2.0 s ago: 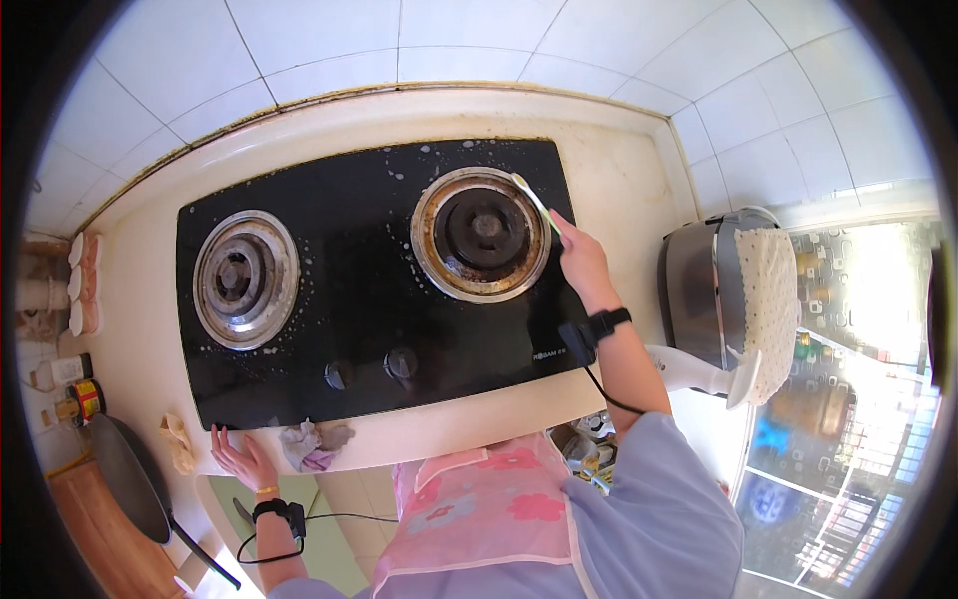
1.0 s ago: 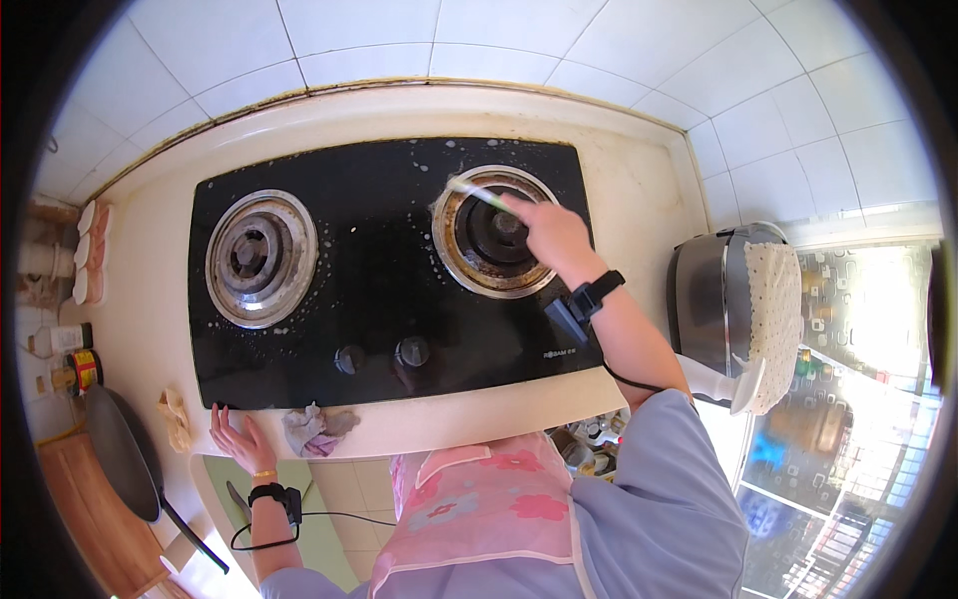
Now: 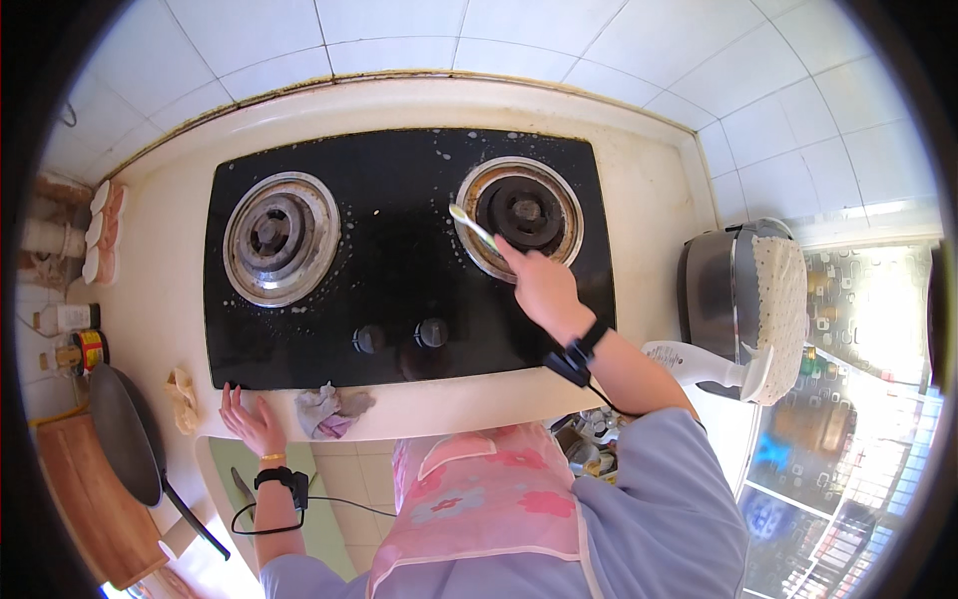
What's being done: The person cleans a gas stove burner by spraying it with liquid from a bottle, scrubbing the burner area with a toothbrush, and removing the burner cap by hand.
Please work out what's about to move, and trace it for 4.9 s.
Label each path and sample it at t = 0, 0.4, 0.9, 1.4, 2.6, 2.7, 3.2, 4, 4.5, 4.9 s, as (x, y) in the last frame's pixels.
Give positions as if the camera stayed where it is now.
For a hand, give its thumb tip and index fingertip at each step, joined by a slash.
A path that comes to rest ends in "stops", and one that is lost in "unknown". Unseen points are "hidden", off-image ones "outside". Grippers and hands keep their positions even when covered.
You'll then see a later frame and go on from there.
green and white toothbrush: (479, 231) (480, 218) (480, 254) (496, 290) (576, 279) (556, 296) (582, 257) (563, 180) (551, 173) (544, 168)
right hand: (523, 281)/(499, 241) (514, 261)/(497, 228) (504, 304)/(496, 268) (512, 346)/(508, 305) (587, 334)/(585, 297) (579, 345)/(573, 309) (599, 300)/(594, 270) (604, 198)/(577, 182) (593, 186)/(563, 174) (589, 173)/(560, 165)

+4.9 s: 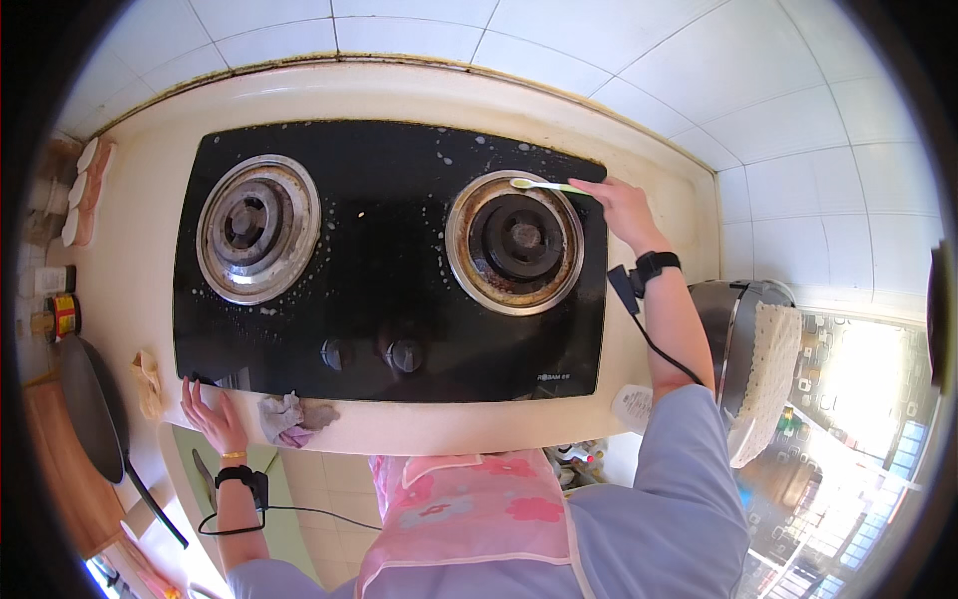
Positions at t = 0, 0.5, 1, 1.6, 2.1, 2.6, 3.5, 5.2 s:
green and white toothbrush: (551, 186) (509, 193) (491, 214) (567, 187) (588, 215) (576, 203) (554, 190) (566, 226)
right hand: (598, 199)/(569, 186) (548, 181)/(537, 177) (523, 179)/(514, 180) (600, 188)/(593, 184) (614, 224)/(610, 218) (604, 208)/(599, 206) (586, 191)/(582, 189) (594, 262)/(590, 258)

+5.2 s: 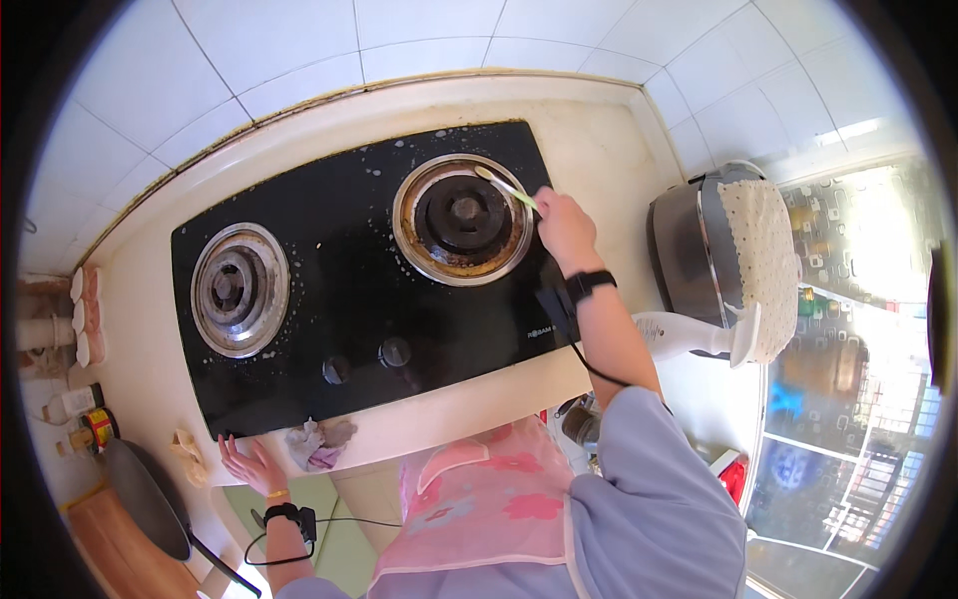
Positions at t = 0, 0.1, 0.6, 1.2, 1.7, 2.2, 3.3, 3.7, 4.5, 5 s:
green and white toothbrush: (507, 189) (538, 232) (519, 284) (481, 278) (457, 247) (455, 190) (467, 172) (484, 168) (468, 185) (448, 207)
right hand: (547, 211)/(542, 209) (573, 256)/(568, 252) (552, 310)/(550, 304) (517, 303)/(511, 292) (498, 250)/(493, 248) (496, 182)/(491, 183) (505, 178)/(500, 176) (519, 171)/(518, 171) (506, 194)/(506, 192) (494, 212)/(488, 208)

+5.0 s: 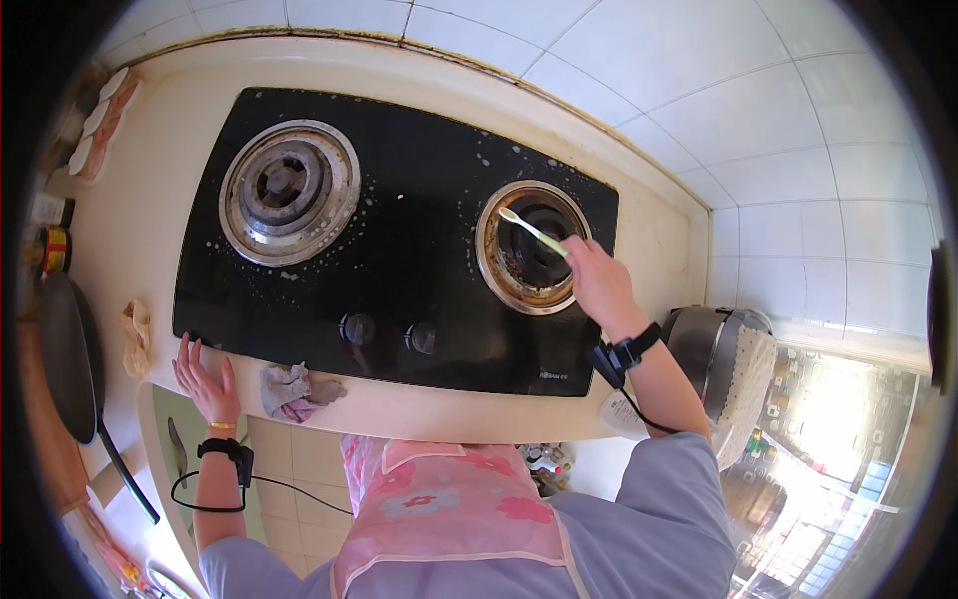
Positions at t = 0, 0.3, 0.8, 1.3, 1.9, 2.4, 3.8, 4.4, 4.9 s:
green and white toothbrush: (536, 232) (534, 242) (527, 261) (533, 272) (571, 224) (586, 234) (572, 294) (538, 319) (546, 302)
right hand: (572, 258)/(569, 253) (574, 267)/(570, 261) (558, 293)/(555, 281) (567, 301)/(564, 289) (595, 246)/(593, 248) (607, 257)/(605, 256) (574, 329)/(577, 322) (525, 356)/(534, 354) (526, 335)/(534, 338)

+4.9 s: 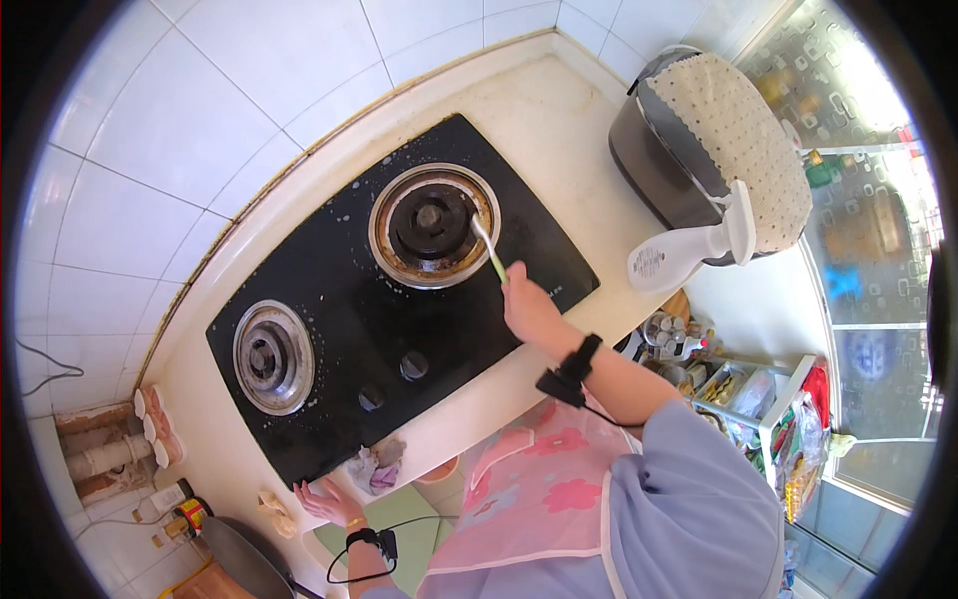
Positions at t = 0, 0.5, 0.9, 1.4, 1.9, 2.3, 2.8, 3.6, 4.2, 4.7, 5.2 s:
green and white toothbrush: (491, 249) (486, 227) (494, 245) (496, 265) (501, 262) (446, 275) (413, 217) (432, 216) (434, 215) (431, 168) (413, 214)
right hand: (502, 287)/(512, 282) (492, 259)/(506, 257) (510, 285)/(523, 279) (527, 304)/(530, 296) (535, 302)/(538, 294) (494, 295)/(488, 287) (445, 216)/(447, 212) (473, 219)/(472, 214) (470, 229)/(473, 222) (470, 160)/(466, 158) (420, 173)/(418, 183)

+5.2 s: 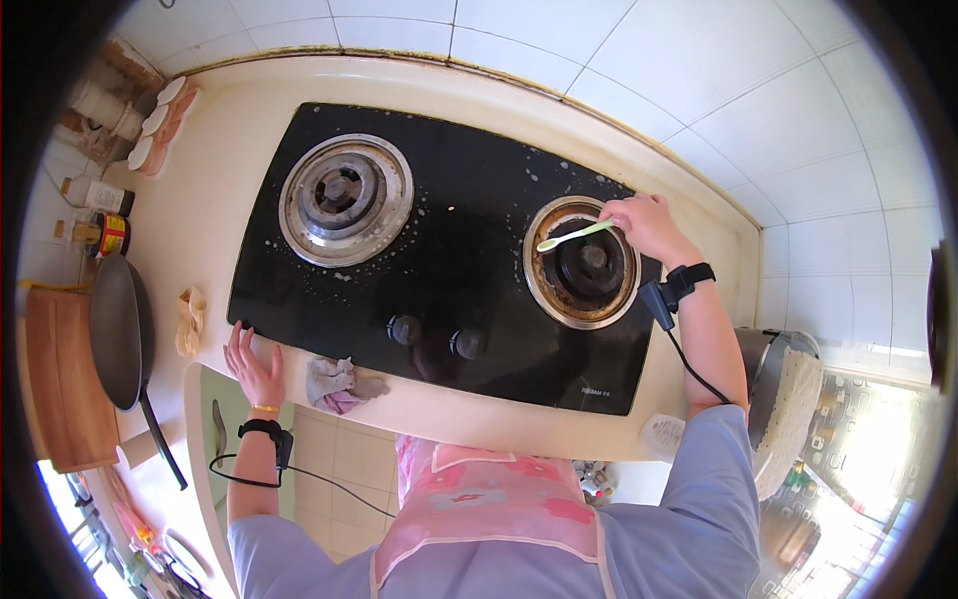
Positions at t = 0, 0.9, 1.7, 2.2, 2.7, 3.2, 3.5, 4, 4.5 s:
green and white toothbrush: (578, 234) (614, 215) (634, 245) (640, 267) (637, 297) (622, 304) (623, 286) (606, 321) (570, 327)
right hand: (617, 219)/(607, 222) (644, 217)/(636, 217) (660, 261)/(655, 258) (657, 288)/(654, 284) (656, 322)/(653, 315) (633, 341)/(631, 339) (629, 318)/(628, 317) (600, 358)/(608, 358) (579, 371)/(584, 366)

